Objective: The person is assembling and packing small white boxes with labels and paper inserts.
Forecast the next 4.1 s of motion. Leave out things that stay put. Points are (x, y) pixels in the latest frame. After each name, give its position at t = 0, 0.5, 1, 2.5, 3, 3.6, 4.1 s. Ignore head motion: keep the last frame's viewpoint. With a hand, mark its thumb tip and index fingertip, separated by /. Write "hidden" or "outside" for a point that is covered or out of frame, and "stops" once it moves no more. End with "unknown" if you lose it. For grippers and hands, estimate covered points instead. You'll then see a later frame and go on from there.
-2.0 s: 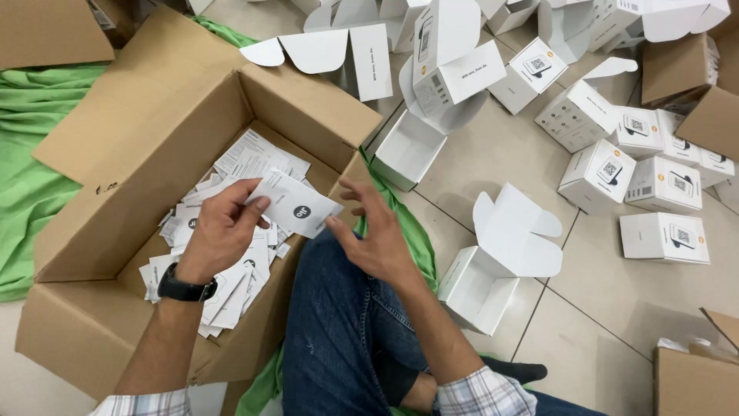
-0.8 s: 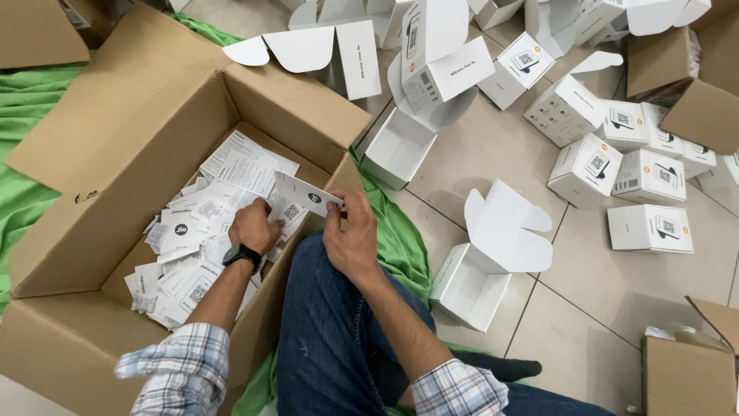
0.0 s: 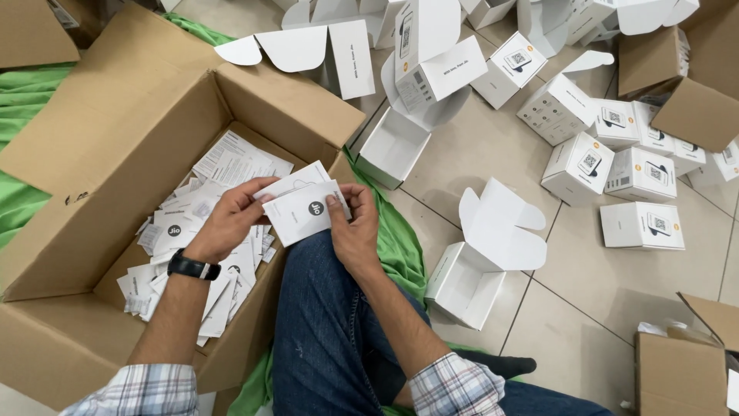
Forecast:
white Jio paper leaflets: (306, 210) (327, 201) (385, 207) (470, 298) (474, 296) (464, 292) (464, 297)
small white label: hidden hidden (311, 187) (464, 286) (462, 285) hidden hidden
left hand: (269, 194)/(282, 182) (278, 208)/(265, 200) (312, 190)/(305, 189) (466, 290)/(458, 273) (461, 285)/(458, 276) (449, 293)/(443, 290) (437, 308)/(459, 285)
right hand: (328, 198)/(331, 193) (351, 194)/(352, 191) (410, 205)/(410, 201) (471, 296)/(475, 292) (491, 302)/(492, 298) (466, 309)/(469, 300) (472, 311)/(484, 300)

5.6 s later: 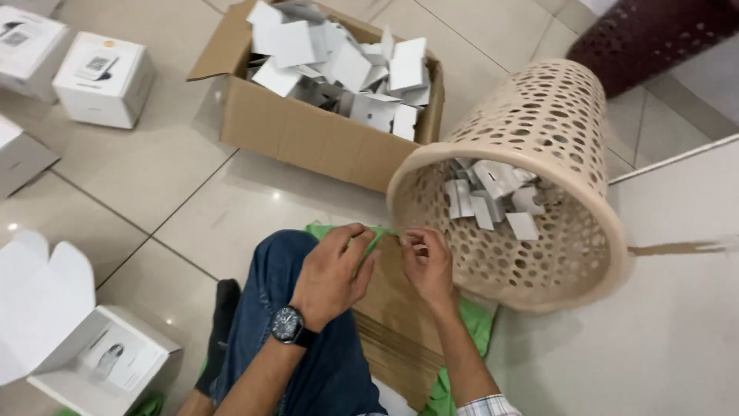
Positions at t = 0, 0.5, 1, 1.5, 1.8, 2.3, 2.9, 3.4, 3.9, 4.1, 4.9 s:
small white box with hinged lid: (87, 352) (87, 352) (87, 352) (87, 352) (87, 352) (87, 352) (87, 352) (115, 366) (124, 370) (119, 370) (126, 367)
folded white cardboard insert: hidden (490, 213) (486, 215) (341, 250) (142, 357) (111, 386) (125, 386) (118, 381) (136, 382) (130, 387) (123, 379)
left hand: (374, 255)/(371, 233) (398, 253)/(397, 237) (398, 252)/(395, 239) (318, 278)/(284, 238) (119, 375)/(65, 340) (100, 389)/(63, 370) (106, 383)/(88, 380) (115, 400)/(87, 411) (101, 404)/(100, 394) (94, 408)/(100, 396) outside/(78, 375)
right hand: (406, 241)/(408, 232) (473, 236)/(485, 226) (472, 229)/(478, 229) (370, 258)/(373, 228) (187, 331)/(197, 306) (134, 379)/(104, 332) (173, 390)/(106, 358) (163, 358)/(111, 333) (153, 376)/(159, 343) (148, 379)/(157, 351) (122, 378)/(102, 364)

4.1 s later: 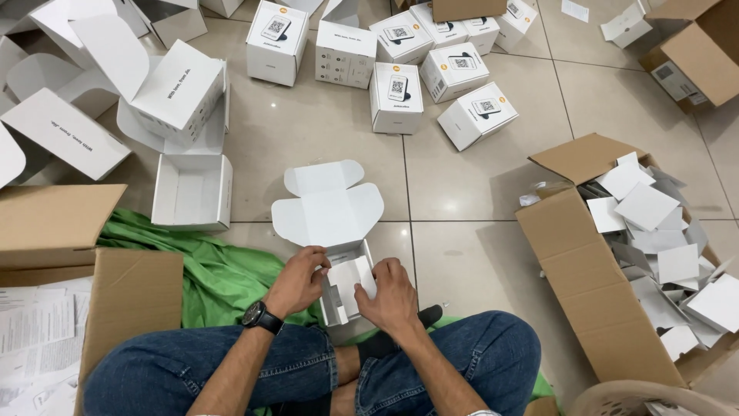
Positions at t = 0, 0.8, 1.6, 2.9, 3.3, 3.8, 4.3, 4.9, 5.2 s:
folded white cardboard insert: (349, 283) (346, 273) (347, 275) (346, 275) (354, 266) stops
white notched cardboard tray: hidden hidden hidden hidden hidden (662, 247) (667, 239) (571, 213) (402, 242)
left hand: (322, 272)/(327, 268) (305, 278)/(330, 244) (316, 273)/(333, 241) (332, 281)/(342, 252) (391, 276)/(396, 256) (526, 297)/(532, 277) (500, 288)/(499, 269) (468, 295)/(464, 264) (385, 298)/(364, 236)
right hand: (359, 290)/(376, 279) (345, 272)/(346, 252) (348, 271)/(346, 253) (350, 296)/(357, 253) (497, 271)/(513, 260) (634, 256)/(686, 257) (652, 262)/(701, 242) (619, 234)/(660, 199) (441, 249)/(437, 231)

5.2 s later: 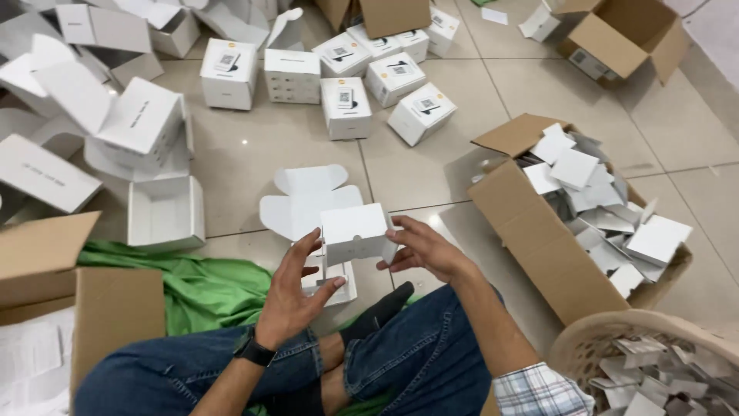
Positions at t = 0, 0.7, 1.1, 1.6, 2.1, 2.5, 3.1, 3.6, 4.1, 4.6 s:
white notched cardboard tray: (356, 232) (317, 266) (312, 266) (314, 267) (316, 269) (314, 270) (315, 273) (318, 264) (319, 259) (324, 263)
left hand: (342, 282)/(315, 227) (296, 278)/(287, 253) (289, 280)/(285, 255) (310, 292)/(283, 235) (286, 293)/(291, 244) (282, 294)/(287, 243) (290, 299)/(291, 244) (298, 290)/(293, 259) (292, 287)/(292, 257) (299, 288)/(294, 255)
right hand: (390, 231)/(389, 219) (333, 290)/(353, 232) (329, 297)/(334, 233) (331, 295)/(333, 251) (331, 298)/(334, 255) (330, 300)/(333, 264) (325, 307)/(331, 268) (332, 288)/(335, 273) (332, 281)/(338, 258) (355, 241)/(367, 229)

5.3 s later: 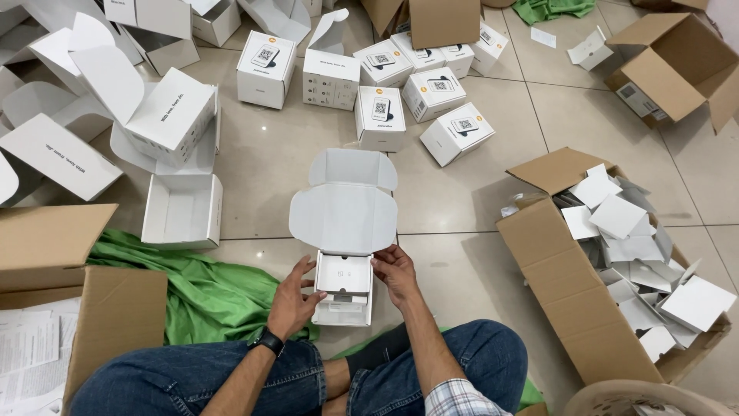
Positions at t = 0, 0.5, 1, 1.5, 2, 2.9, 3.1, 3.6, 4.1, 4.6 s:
small white box with hinged lid: (344, 272) (344, 274) (344, 282) (348, 287) (350, 284) (334, 298) (331, 300) (327, 291) (328, 287) (334, 286)
left hand: (323, 294)/(306, 254) (319, 284)/(297, 246) (302, 283)/(311, 259) (309, 267)/(313, 255) (306, 269)/(317, 249) (318, 286)/(319, 256) (324, 291)/(318, 257) (289, 267)/(308, 249) (275, 259)/(299, 241) (290, 258)/(307, 248)
right hand: (373, 259)/(378, 249) (370, 263)/(374, 256) (375, 261)/(373, 256) (377, 263)/(369, 256) (377, 258)/(368, 249) (366, 283)/(361, 262) (364, 289)/(363, 258) (365, 309)/(363, 248) (362, 291)/(357, 249) (358, 305)/(365, 250)

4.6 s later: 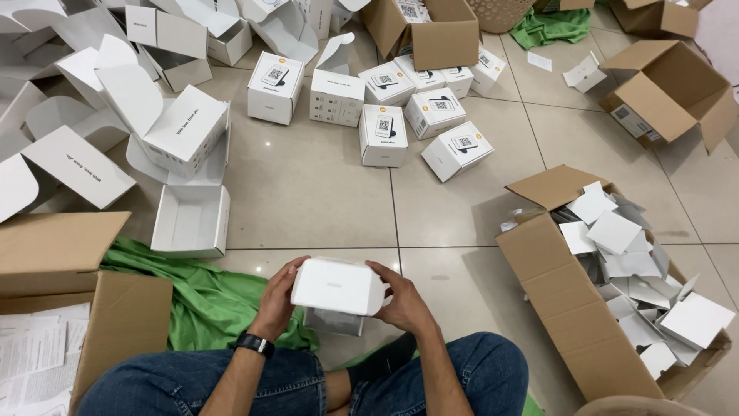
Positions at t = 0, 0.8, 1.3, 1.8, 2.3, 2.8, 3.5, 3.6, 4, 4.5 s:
left hand: (294, 268)/(311, 257) (318, 285)/(321, 257) (314, 281)/(320, 257) (318, 286)/(322, 259) (325, 290)/(324, 265) (318, 279)/(314, 267) (314, 272)/(313, 265) (312, 269)/(310, 261) (303, 265)/(302, 252) (309, 267)/(304, 248)
right hand: (360, 313)/(368, 260) (363, 320)/(372, 253) (361, 324)/(367, 260) (368, 314)/(372, 259) (363, 323)/(376, 260) (347, 349)/(364, 262) (355, 336)/(363, 259) (354, 322)/(358, 259) (351, 318)/(354, 283) (355, 305)/(358, 284)

